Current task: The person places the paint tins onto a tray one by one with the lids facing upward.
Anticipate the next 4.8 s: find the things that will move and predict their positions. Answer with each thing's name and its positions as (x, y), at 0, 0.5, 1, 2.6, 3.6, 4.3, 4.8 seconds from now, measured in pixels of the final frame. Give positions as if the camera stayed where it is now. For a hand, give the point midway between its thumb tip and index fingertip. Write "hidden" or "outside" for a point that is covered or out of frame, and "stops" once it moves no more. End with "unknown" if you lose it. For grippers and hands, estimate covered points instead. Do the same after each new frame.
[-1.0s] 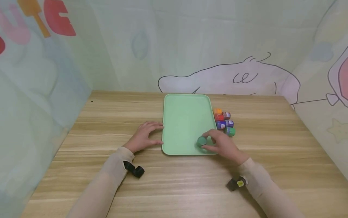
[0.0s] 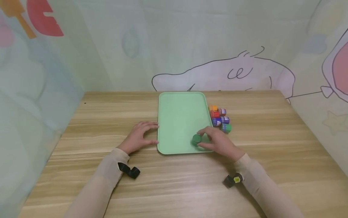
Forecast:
bright green paint tin: (226, 128) (226, 128) hidden (225, 128) (225, 128) (223, 128) (217, 127)
right hand: (190, 140) (194, 138) (202, 132) (216, 127) (217, 128) (216, 128) (211, 128)

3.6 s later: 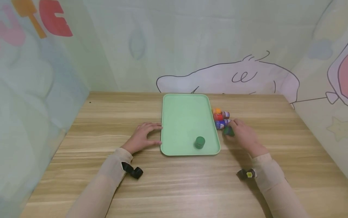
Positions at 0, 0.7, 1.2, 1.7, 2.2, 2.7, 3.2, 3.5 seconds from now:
bright green paint tin: (228, 131) (226, 130) (221, 129) (215, 132) (209, 132) (203, 132) stops
right hand: (220, 130) (219, 131) (214, 130) (209, 132) (203, 132) (198, 131) (195, 132) (194, 132)

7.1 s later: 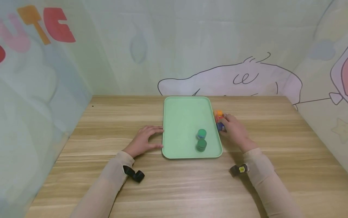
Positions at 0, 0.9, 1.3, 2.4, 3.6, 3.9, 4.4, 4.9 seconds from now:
blue paint tin: (221, 127) (221, 127) (222, 127) (215, 126) (204, 125) stops
right hand: (212, 126) (214, 127) (214, 127) (208, 126) (198, 126) stops

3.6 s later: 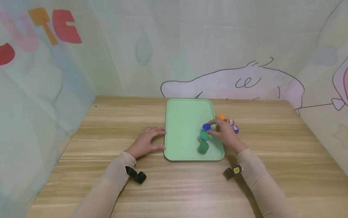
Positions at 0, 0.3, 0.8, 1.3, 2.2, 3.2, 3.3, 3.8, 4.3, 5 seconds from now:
right hand: (200, 128) (199, 128) (199, 128) (201, 127) (209, 124) (213, 124) stops

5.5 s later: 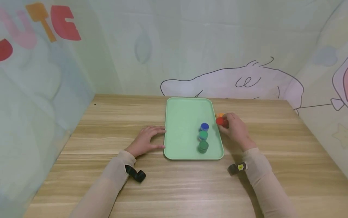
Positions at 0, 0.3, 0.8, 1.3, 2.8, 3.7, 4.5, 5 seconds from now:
red paint tin: (221, 122) (219, 122) (215, 121) (212, 120) (204, 120) stops
right hand: (214, 122) (212, 122) (208, 122) (205, 121) (198, 120) (200, 119) (207, 118) (210, 117)

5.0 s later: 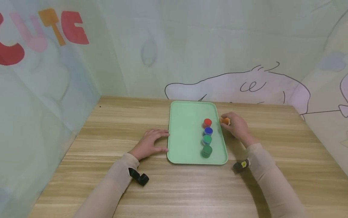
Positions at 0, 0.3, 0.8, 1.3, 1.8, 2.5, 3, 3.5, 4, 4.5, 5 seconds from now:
orange paint tin: (226, 121) (226, 121) (225, 120) (224, 121) (223, 121) (224, 120) (225, 119) (224, 117) (220, 118) (216, 120) (215, 121)

